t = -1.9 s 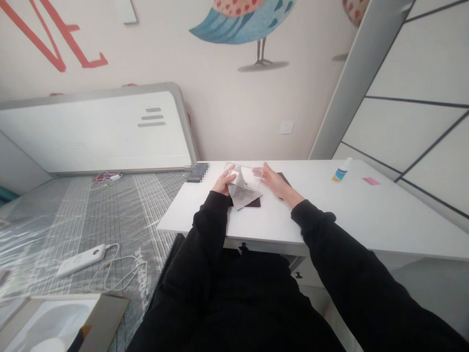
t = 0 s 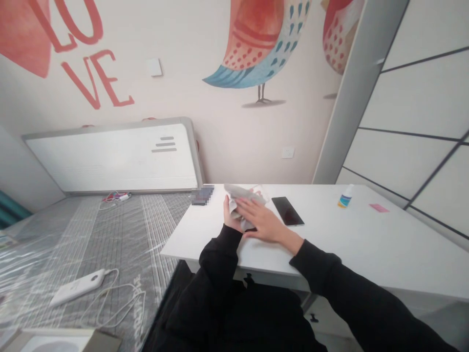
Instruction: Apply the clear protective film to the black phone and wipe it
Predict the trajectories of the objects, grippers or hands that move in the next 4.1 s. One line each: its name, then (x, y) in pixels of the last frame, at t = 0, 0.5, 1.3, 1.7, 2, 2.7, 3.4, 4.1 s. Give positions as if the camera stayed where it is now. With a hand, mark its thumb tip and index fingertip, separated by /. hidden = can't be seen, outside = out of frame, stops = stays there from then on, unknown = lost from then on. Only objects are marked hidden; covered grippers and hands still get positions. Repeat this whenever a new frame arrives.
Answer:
clear protective phone cover: hidden (245, 205) (252, 196) (252, 206) (256, 209) (257, 205) (249, 200) (215, 199)
gray cleaning cloth: (242, 198) (260, 186) (255, 199) (254, 208) (257, 208) (251, 219) (259, 198) (258, 204)
black phone: (253, 227) (253, 227) (253, 227) (253, 227) (253, 227) (253, 227) (253, 227) (245, 224)
right hand: (241, 236)/(235, 205) (244, 229)/(243, 195) (255, 208)/(253, 202) (250, 224)/(250, 200) (249, 226)/(250, 201) (252, 237)/(245, 206) (247, 222)/(237, 195) (247, 227)/(245, 214)

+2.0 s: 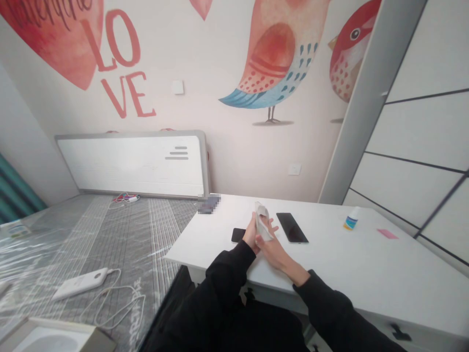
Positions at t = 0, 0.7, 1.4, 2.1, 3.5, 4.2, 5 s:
clear protective phone cover: (262, 221) (262, 217) (256, 211) (222, 208) (258, 214) (251, 214) (248, 208)
gray cleaning cloth: (263, 220) (257, 230) (266, 210) (264, 216) stops
black phone: (239, 236) (239, 236) (239, 236) (249, 235) (258, 214) (251, 213) (248, 208)
left hand: (253, 209)/(265, 209) (256, 208)/(264, 207) (248, 196)/(254, 193) (214, 198)/(223, 198) (259, 209)/(258, 203) (249, 206)/(254, 207) (254, 212)/(248, 204)
right hand: (254, 237)/(256, 213) (257, 248)/(251, 217) (254, 232)/(245, 206) (252, 239)/(250, 225) (257, 220)/(260, 211) (257, 226)/(255, 223) (272, 213)/(264, 212)

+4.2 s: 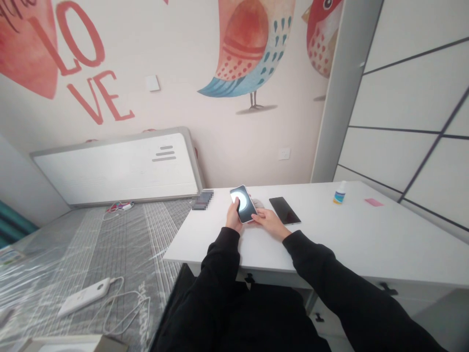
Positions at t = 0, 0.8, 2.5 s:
gray cleaning cloth: (257, 204) (256, 206) (250, 211)
black phone: (243, 204) (240, 200) (249, 230)
left hand: (240, 197)/(246, 198) (246, 202)/(240, 196) (244, 206)/(242, 213)
right hand: (250, 215)/(248, 213) (263, 201)/(256, 201) (248, 220)/(247, 207)

